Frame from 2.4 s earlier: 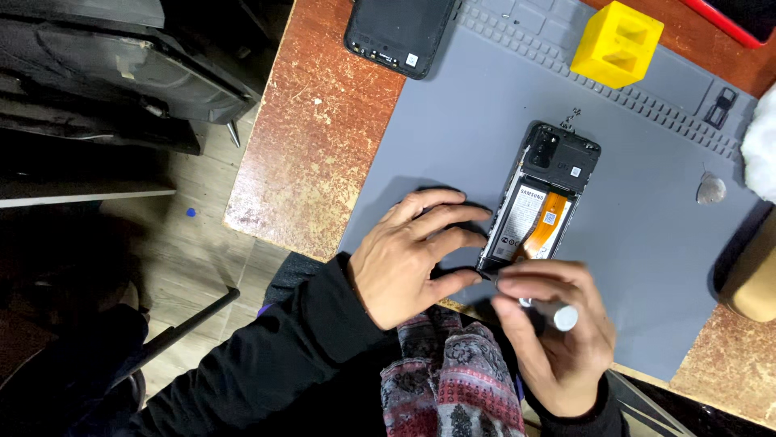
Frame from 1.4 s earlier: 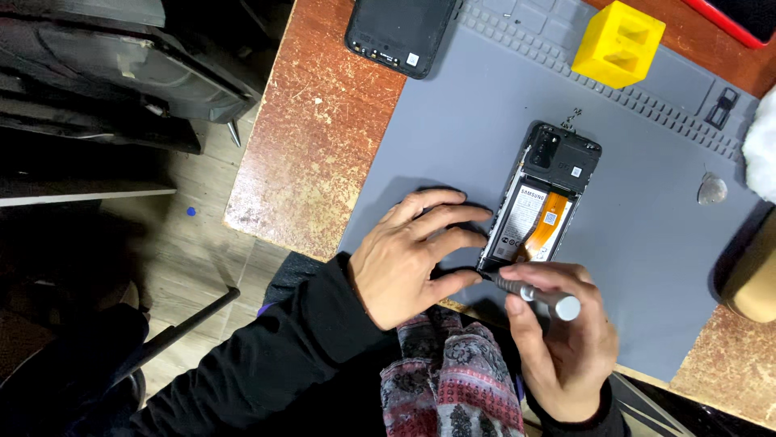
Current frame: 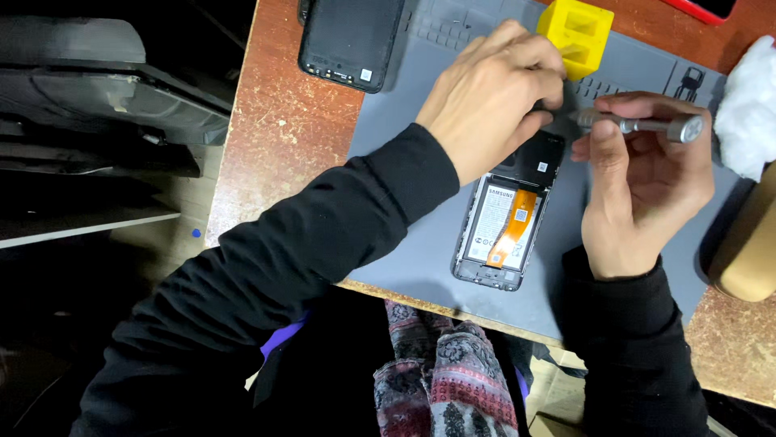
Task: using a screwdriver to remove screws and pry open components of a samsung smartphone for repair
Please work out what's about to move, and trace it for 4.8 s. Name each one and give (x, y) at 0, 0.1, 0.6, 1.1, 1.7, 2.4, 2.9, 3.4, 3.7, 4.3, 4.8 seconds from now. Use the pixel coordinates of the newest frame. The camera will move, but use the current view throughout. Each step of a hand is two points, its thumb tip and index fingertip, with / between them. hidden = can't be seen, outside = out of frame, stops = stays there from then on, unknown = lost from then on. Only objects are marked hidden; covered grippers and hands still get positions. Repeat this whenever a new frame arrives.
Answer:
silver precision screwdriver: (630, 124) (631, 123) (637, 251) (572, 347) (570, 348) (545, 334) (556, 339) (577, 309) (567, 295) (543, 268) (547, 242)
narrow black speaker cover: (487, 276) (487, 276) (487, 276) (487, 276) (487, 276) (485, 273) (477, 279) (423, 261) (421, 267) (421, 257) (421, 258)
left hand: (532, 113)/(540, 109) (531, 112)/(538, 110) (536, 103)/(525, 107) (510, 229)/(488, 221) (493, 290)/(494, 266) (498, 290)/(501, 265) (494, 302)/(496, 272) (443, 282)/(433, 258) (437, 285)/(433, 262) (430, 270)/(427, 249) (437, 274)/(431, 256)
right hand: (606, 116)/(618, 120) (609, 116)/(619, 118) (614, 239)/(627, 239) (547, 334)/(570, 343) (547, 335)/(567, 341) (532, 330)/(541, 324) (547, 334)/(554, 331) (570, 302)/(582, 302) (558, 292)/(571, 289) (530, 275)/(554, 263) (538, 254)/(557, 241)

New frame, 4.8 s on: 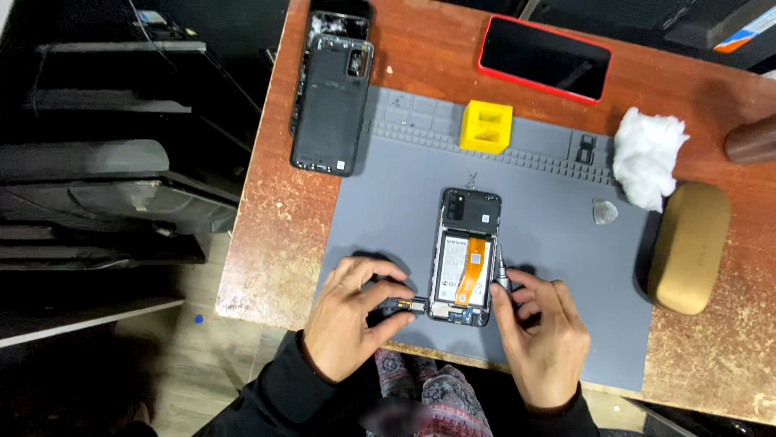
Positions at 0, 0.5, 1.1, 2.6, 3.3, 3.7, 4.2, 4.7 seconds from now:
left hand: (412, 313)/(407, 298) (417, 315)/(412, 298) (422, 311)/(413, 294) (470, 230)/(477, 197) (468, 229)/(472, 202) (469, 228)/(470, 202) (472, 228)/(472, 195) (473, 225)/(473, 197)
right hand: (497, 288)/(511, 276) (492, 297)/(508, 278) (497, 298)/(508, 281) (496, 269)/(498, 251) (488, 266)/(497, 249) (491, 265)/(499, 247) (497, 266)/(507, 247) (500, 265)/(507, 248)

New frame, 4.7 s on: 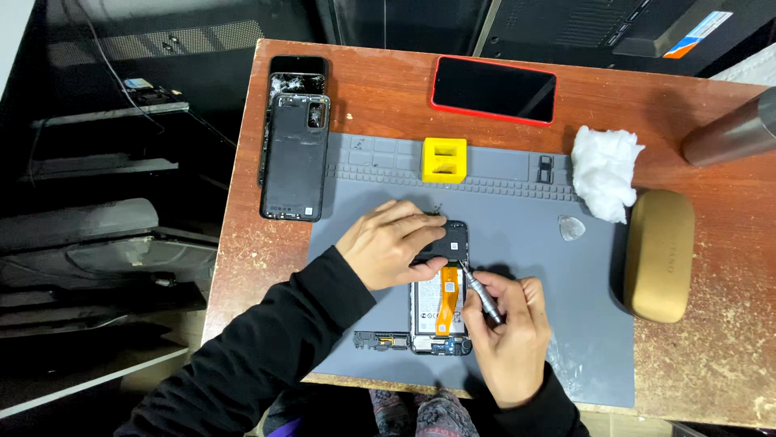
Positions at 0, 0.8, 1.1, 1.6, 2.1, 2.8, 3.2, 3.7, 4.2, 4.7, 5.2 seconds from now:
silver precision screwdriver: (483, 294) (501, 284) (504, 280) (501, 283) (499, 284) (517, 249) (511, 224) (497, 210) (491, 216) (481, 214) (476, 213)
right hand: (475, 294)/(479, 276) (493, 286)/(493, 267) (497, 284)/(493, 268) (490, 284)/(489, 267) (491, 287)/(490, 268) (511, 263)/(507, 238) (524, 228)/(497, 201) (477, 224)/(477, 215) (470, 228)/(475, 226) (463, 228)/(466, 210) (463, 226)/(462, 206)

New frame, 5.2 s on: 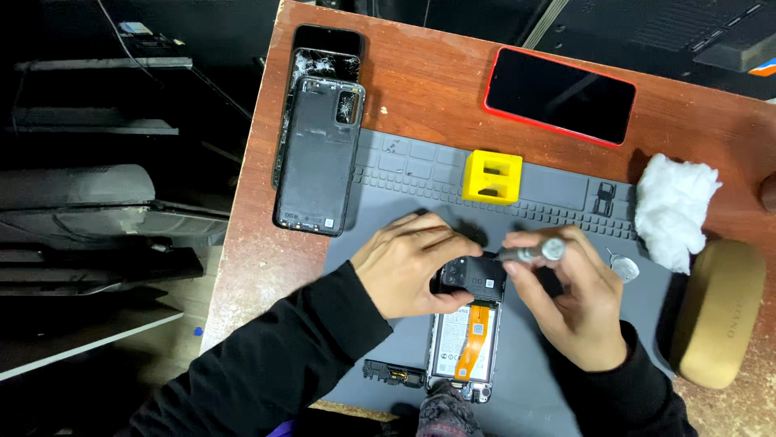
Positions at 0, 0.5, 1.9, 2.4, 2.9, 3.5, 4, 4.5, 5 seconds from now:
silver precision screwdriver: (527, 254) (534, 252) (532, 253) (530, 252) (531, 265) (539, 248) (535, 261) (539, 249) (544, 254)
right hand: (510, 265)/(512, 243) (519, 264)/(512, 240) (518, 262)/(516, 242) (513, 264)/(511, 242) (501, 269)/(509, 247) (527, 260)/(525, 234) (508, 266)/(512, 244) (524, 260)/(523, 236) (533, 261)/(532, 241)

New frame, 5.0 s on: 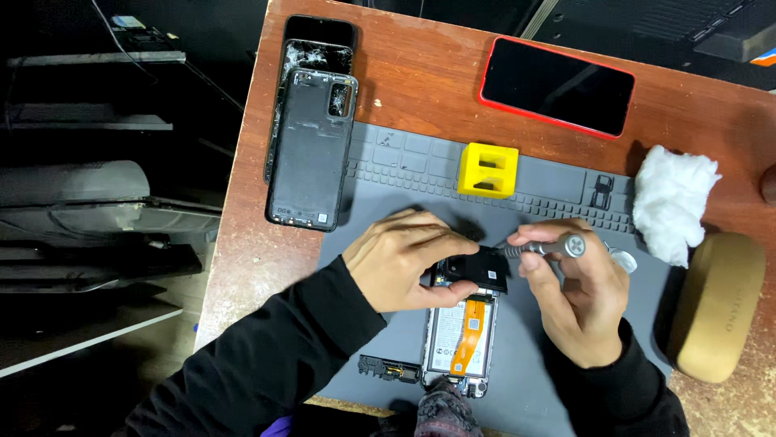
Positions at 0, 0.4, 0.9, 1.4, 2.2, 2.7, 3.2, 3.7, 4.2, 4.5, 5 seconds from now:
silver precision screwdriver: (540, 248) (574, 245) (555, 247) (566, 249) (597, 328) (572, 317) (586, 325) (590, 331) (602, 353) (601, 352) (530, 336)
black motherboard cover with camera lenses: (475, 267) (481, 253) (469, 223) (469, 223) (557, 295) (540, 286) stops
left hand: (475, 278)/(474, 246) (474, 268)/(469, 236) (449, 219)/(447, 218) (448, 216)/(446, 215) (451, 274)/(452, 254) (422, 274)/(417, 262) (413, 257)/(405, 265) (413, 250)/(405, 257) (382, 123)/(370, 139) (392, 134)/(383, 142) (420, 221)/(407, 220)
right hand: (528, 255)/(527, 235) (568, 243)/(562, 230) (548, 245)/(542, 238) (558, 244)/(553, 237) (586, 298)/(604, 331) (560, 290)/(586, 312) (570, 303)/(578, 300) (573, 311)/(585, 320) (588, 326)/(615, 365) (586, 330)/(609, 357) (508, 329)/(536, 313)

